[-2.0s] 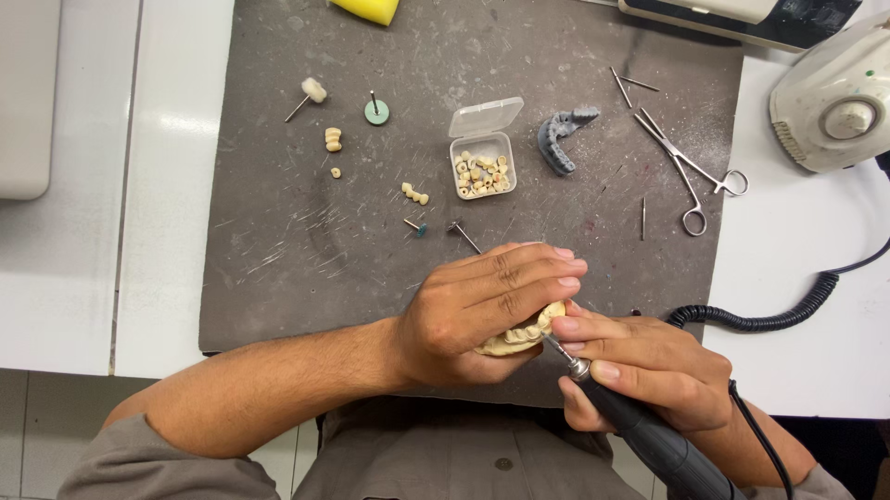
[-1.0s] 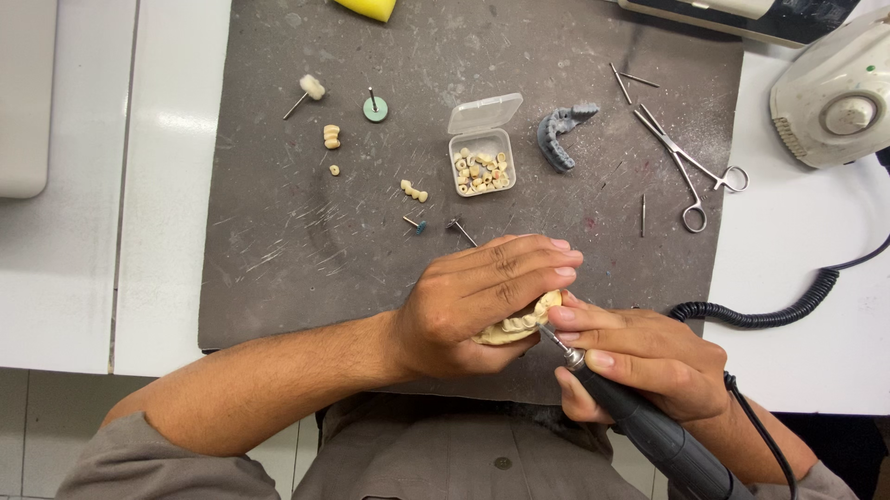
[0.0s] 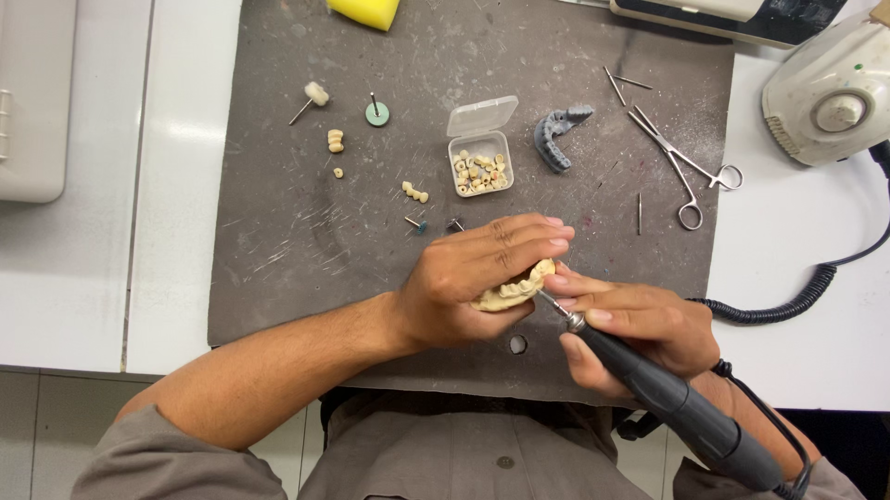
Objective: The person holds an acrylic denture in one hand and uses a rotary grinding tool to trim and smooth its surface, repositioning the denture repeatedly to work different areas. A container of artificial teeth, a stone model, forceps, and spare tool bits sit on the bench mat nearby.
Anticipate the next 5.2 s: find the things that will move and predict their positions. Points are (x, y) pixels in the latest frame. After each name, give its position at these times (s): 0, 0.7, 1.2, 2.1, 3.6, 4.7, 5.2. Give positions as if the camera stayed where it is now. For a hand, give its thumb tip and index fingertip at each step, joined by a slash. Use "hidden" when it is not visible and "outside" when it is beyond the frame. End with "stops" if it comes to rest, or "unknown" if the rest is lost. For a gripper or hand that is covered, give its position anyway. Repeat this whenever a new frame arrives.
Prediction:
cream-colored denture arch: (517, 290) (516, 289) (516, 251) (517, 259) stops
dark gray rotary grinding handpiece: (667, 399) (653, 395) (645, 366) (653, 369) (645, 379) stops
left hand: (541, 291)/(564, 241) (536, 290)/(557, 239) (532, 258)/(557, 201) (533, 263)/(555, 208) stops
right hand: (566, 333)/(595, 308) (558, 326)/(587, 303) (549, 285)/(582, 263) (551, 298)/(581, 270) stops

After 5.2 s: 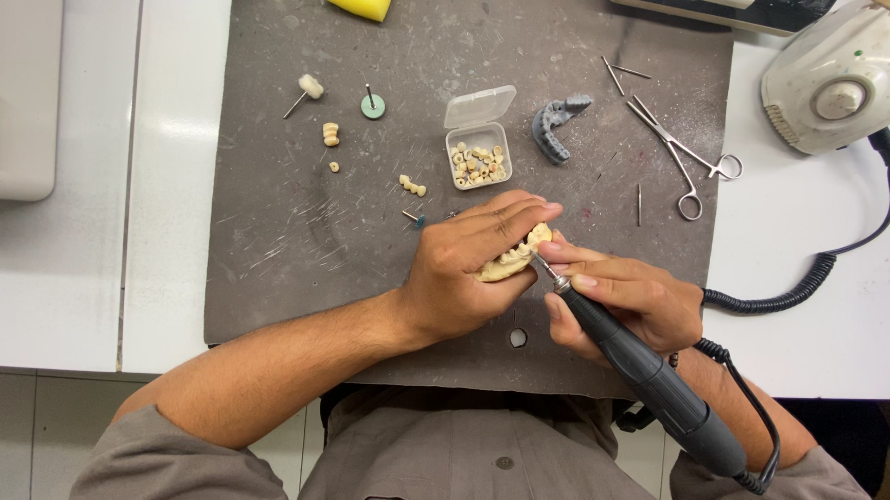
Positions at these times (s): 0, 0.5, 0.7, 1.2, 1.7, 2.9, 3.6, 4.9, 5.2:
cream-colored denture arch: (516, 258) (516, 258) (517, 260) (521, 288) (516, 282) (512, 268) (511, 271) (528, 313) (529, 309)
dark gray rotary grinding handpiece: (647, 374) (648, 375) (649, 377) (662, 397) (654, 386) (646, 375) (646, 379) (692, 413) (669, 418)
left hand: (535, 262)/(551, 204) (536, 263)/(552, 205) (536, 263)/(552, 205) (536, 284)/(555, 227) (532, 279)/(545, 219) (525, 265)/(537, 207) (526, 269)/(538, 210) (540, 295)/(556, 244) (545, 297)/(557, 247)
right hand: (547, 296)/(583, 270) (547, 297)/(583, 272) (548, 297)/(584, 275) (566, 324)/(604, 301) (558, 318)/(593, 293) (548, 301)/(582, 272) (547, 304)/(582, 275) (612, 349)/(659, 319) (582, 360)/(625, 333)

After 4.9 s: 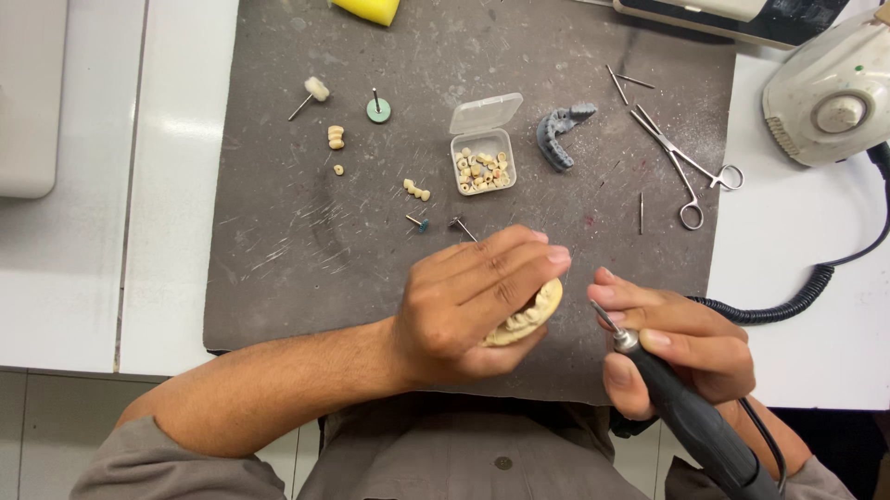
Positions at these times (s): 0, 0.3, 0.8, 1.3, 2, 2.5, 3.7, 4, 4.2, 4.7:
cream-colored denture arch: (528, 319) (530, 316) (520, 282) (518, 281) (517, 282) (517, 284) (530, 331) (525, 299) stops
dark gray rotary grinding handpiece: (691, 422) (668, 427) (655, 398) (651, 396) (651, 398) (653, 401) (692, 387) (678, 397) (675, 405) (670, 403)
left hand: (541, 302)/(558, 251) (546, 304)/(559, 254) (531, 280)/(542, 220) (531, 275)/(541, 218) (531, 278)/(541, 221) (530, 280)/(542, 222) (542, 331)/(556, 269) (538, 295)/(548, 240) stops
right hand: (612, 356)/(659, 328) (581, 367)/(625, 341) (558, 318)/(590, 292) (555, 316)/(587, 289) (554, 315)/(589, 290) (554, 318)/(587, 293) (614, 319)/(658, 288) (566, 336)/(606, 304) (565, 331)/(605, 306) (562, 324)/(601, 301)

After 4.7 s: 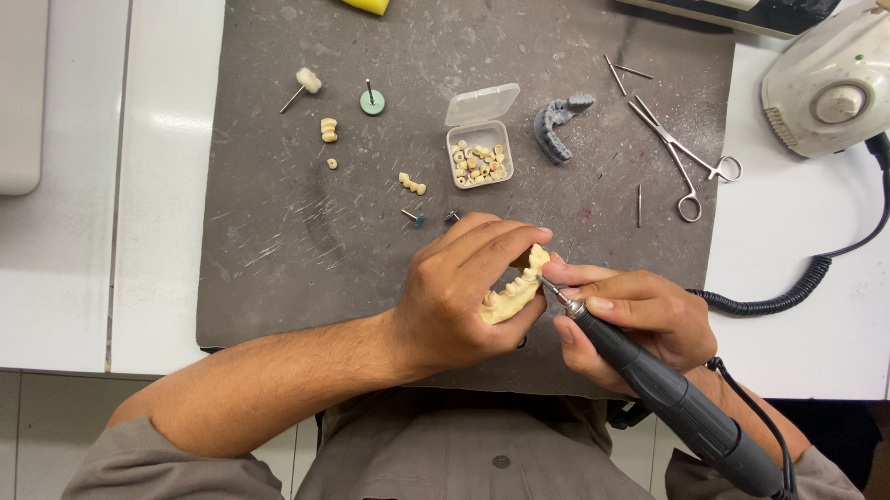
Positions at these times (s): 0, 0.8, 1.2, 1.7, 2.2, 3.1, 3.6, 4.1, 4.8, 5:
cream-colored denture arch: (519, 292) (519, 292) (518, 293) (521, 296) (521, 310) (518, 292) stops
dark gray rotary grinding handpiece: (669, 396) (669, 395) (671, 396) (683, 392) (703, 376) (676, 384) stops
left hand: (534, 288)/(543, 231) (536, 286)/(542, 231) (535, 289)/(541, 230) (536, 287)/(542, 237) (538, 305)/(545, 253) (530, 300)/(541, 243) stops
right hand: (560, 318)/(600, 295) (559, 317)/(598, 294) (560, 319)/(597, 293) (577, 322)/(617, 297) (603, 322)/(641, 289) (563, 312)/(596, 286) stops

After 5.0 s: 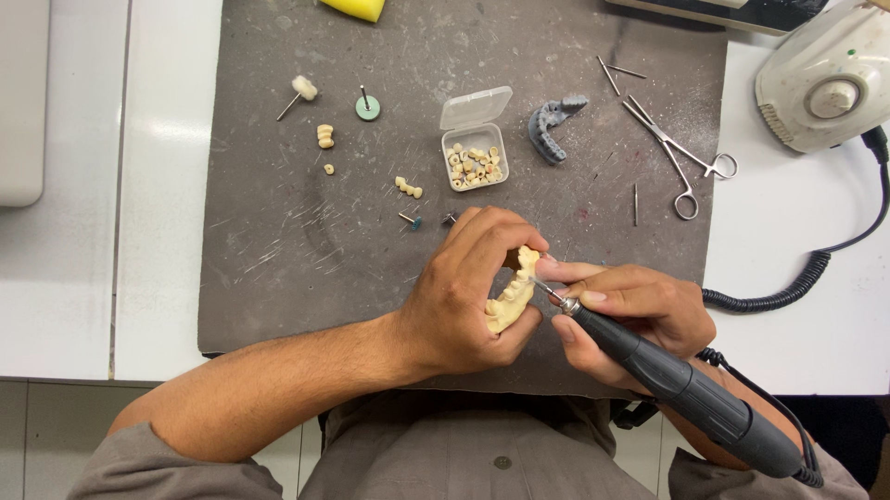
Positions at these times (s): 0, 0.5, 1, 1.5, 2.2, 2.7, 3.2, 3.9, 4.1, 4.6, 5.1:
cream-colored denture arch: (516, 296) (517, 300) (519, 348) (518, 320) (515, 322) (516, 322) (515, 322) (515, 324) (515, 323) (514, 326) (515, 336)
dark gray rotary grinding handpiece: (679, 383) (674, 394) (670, 433) (679, 410) (678, 414) (678, 413) (678, 413) (681, 414) (682, 410) (682, 415) (690, 420)
left hand: (530, 299)/(539, 245) (532, 301)/(540, 246) (537, 343)/(545, 287) (536, 305)/(546, 265) (541, 311)/(548, 271) (538, 310)/(547, 271) (538, 312)/(549, 273) (536, 314)/(547, 273) (535, 314)/(547, 273) (535, 315)/(545, 274) (536, 320)/(548, 283)
right hand: (560, 315)/(593, 289) (559, 318)/(597, 292) (566, 377)/(603, 350) (566, 343)/(601, 317) (561, 348)/(599, 321) (562, 347)/(600, 323) (561, 348)/(599, 321) (561, 351)/(599, 324) (561, 347)/(600, 323) (560, 354)/(598, 327) (567, 368)/(610, 340)

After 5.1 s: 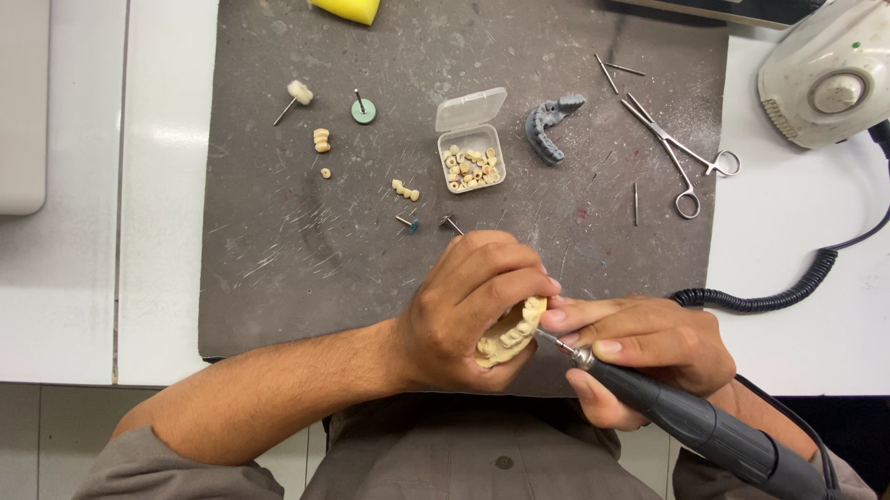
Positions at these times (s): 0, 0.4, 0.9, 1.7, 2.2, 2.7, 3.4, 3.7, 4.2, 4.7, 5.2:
cream-colored denture arch: (515, 337) (516, 351) (514, 326) (513, 325) (515, 320) (533, 299) (523, 310) stops
dark gray rotary grinding handpiece: (693, 422) (690, 430) (676, 412) (675, 414) (678, 413) (697, 367) (694, 392) stops
left hand: (536, 321)/(547, 284) (540, 333)/(551, 298) (533, 325)/(540, 270) (530, 316)/(539, 268) (533, 314)/(540, 262) (546, 328)/(550, 231) (532, 323)/(542, 251) stops
right hand: (569, 369)/(611, 341) (572, 380)/(611, 356) (564, 346)/(599, 320) (560, 351)/(598, 323) (567, 347)/(600, 320) (584, 314)/(613, 284) (574, 328)/(607, 297) stops

